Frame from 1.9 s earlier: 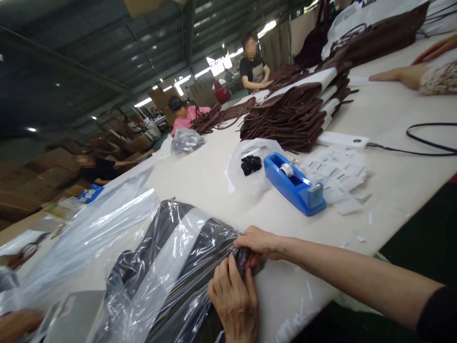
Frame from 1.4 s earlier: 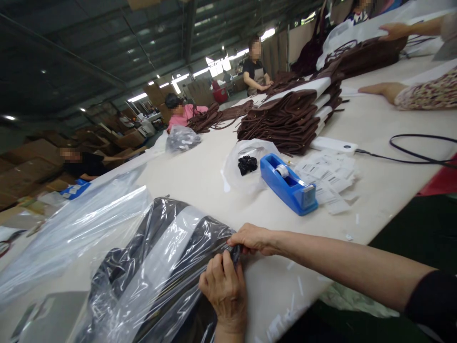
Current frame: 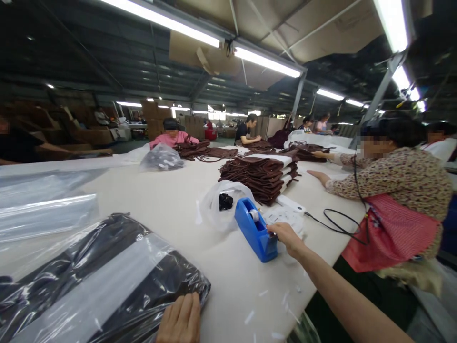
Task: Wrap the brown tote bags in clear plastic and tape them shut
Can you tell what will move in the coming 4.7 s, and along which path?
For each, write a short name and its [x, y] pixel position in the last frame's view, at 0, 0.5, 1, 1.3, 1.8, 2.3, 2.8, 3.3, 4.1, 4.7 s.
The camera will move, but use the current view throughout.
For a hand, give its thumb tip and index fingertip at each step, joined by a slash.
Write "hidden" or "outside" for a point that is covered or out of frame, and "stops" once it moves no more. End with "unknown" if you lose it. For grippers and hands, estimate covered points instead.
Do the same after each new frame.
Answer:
brown tote bags in clear plastic: [104, 286] [89, 304] [71, 326] [58, 342] outside outside outside [83, 316] [118, 295] outside
strip of clear tape: [266, 227] [282, 248] [279, 257] [241, 288] [200, 295] [196, 294] hidden hidden hidden hidden
right hand: [268, 227]/[269, 233] [285, 246]/[282, 251] [279, 256]/[278, 263] [242, 288]/[243, 299] [200, 292]/[204, 300] [197, 291]/[210, 303] [198, 290]/[206, 303] [214, 306]/[212, 299] [201, 291]/[198, 289] [199, 292]/[204, 286]

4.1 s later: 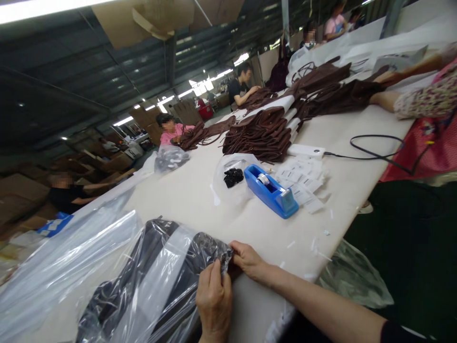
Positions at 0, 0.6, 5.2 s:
brown tote bags in clear plastic: [159, 284] [139, 323] [153, 297]
left hand: [221, 270]/[220, 260] [223, 276]/[225, 265] outside

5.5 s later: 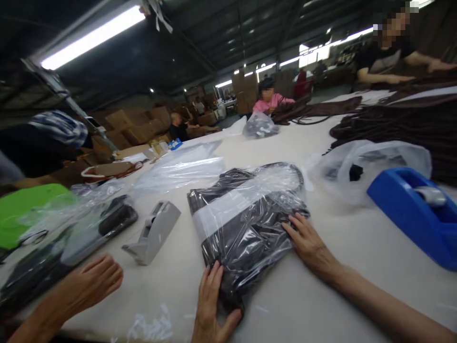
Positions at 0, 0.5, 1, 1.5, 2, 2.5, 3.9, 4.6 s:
brown tote bags in clear plastic: [246, 224] [249, 220] [243, 221] [235, 225] [233, 227] [237, 223] [246, 226] [240, 229]
left hand: [236, 305]/[222, 270] [231, 284]/[234, 267] [238, 280]/[242, 271] [237, 278]/[237, 279] [236, 275]/[236, 279] [242, 291]/[245, 275] [233, 311]/[239, 295] [237, 309]/[243, 288]
right hand: [297, 235]/[282, 223] [292, 268]/[276, 255] [259, 287]/[246, 271] [254, 285]/[244, 275] [248, 288]/[245, 282] [262, 271]/[260, 276] [265, 292]/[255, 286] [263, 286]/[254, 281]

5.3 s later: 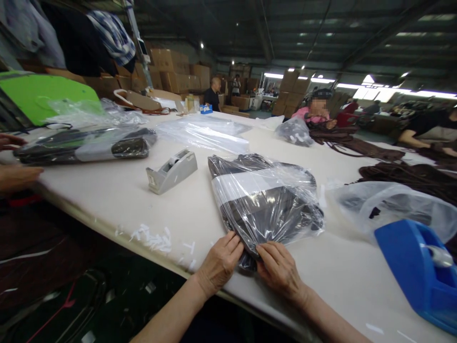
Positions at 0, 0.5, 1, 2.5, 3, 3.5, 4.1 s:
brown tote bags in clear plastic: [263, 202] [266, 201] [273, 197] [301, 183] stops
left hand: [242, 256]/[246, 246] [247, 263]/[252, 256] [250, 252]/[262, 248] [270, 207]/[281, 193] [271, 211]/[278, 201] [276, 211]/[275, 197] [270, 204]/[272, 184]
right hand: [262, 259]/[253, 249] [265, 256]/[257, 249] [273, 247]/[266, 243] [289, 213]/[285, 201] [290, 217]/[287, 202] [290, 212]/[290, 201] [288, 206]/[290, 195]

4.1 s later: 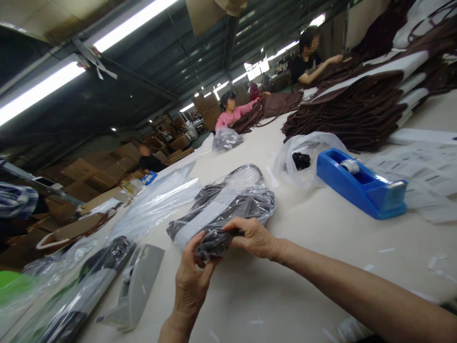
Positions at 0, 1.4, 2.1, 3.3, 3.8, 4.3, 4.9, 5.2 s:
brown tote bags in clear plastic: [224, 210] [221, 218] [216, 232] [216, 232] [218, 227] [215, 229] [201, 233] [195, 236]
left hand: [215, 257]/[202, 239] [213, 274]/[202, 267] [214, 291]/[217, 282] [227, 285]/[219, 285] [216, 283]/[208, 287] [207, 290]/[202, 297] [188, 290]/[184, 283] [197, 289]/[182, 273]
right hand: [228, 245]/[223, 233] [228, 264]/[219, 248] [223, 264]/[219, 261] [223, 271]/[215, 265] [216, 265]/[210, 269] [207, 272]/[202, 275] [190, 262]/[190, 262] [188, 257]/[190, 256]

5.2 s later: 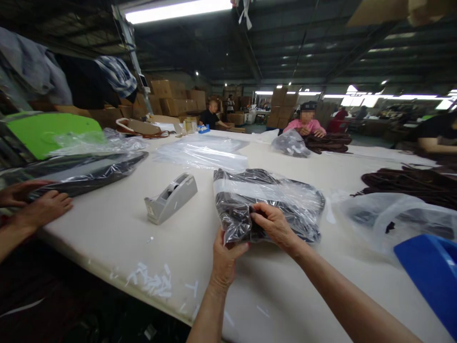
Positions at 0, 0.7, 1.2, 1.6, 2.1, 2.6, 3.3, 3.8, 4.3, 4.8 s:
brown tote bags in clear plastic: [266, 204] [260, 204] [258, 203] [259, 200] [259, 202] [256, 203] [257, 204] [258, 206] [262, 208] [262, 208]
left hand: [246, 243]/[234, 221] [253, 225]/[240, 215] [237, 225]/[228, 219] [243, 229]/[232, 219] [234, 220]/[225, 217] [226, 225]/[218, 220] [232, 228]/[222, 220] [224, 235]/[216, 233] [224, 239]/[222, 235] unknown
right hand: [252, 214]/[249, 215] [245, 210]/[241, 210] [243, 227]/[239, 209] [246, 214]/[241, 207] [241, 211]/[235, 207] [238, 216]/[235, 211] [242, 221]/[242, 219] [240, 229]/[234, 220] [238, 227]/[232, 213] [236, 232]/[228, 215]

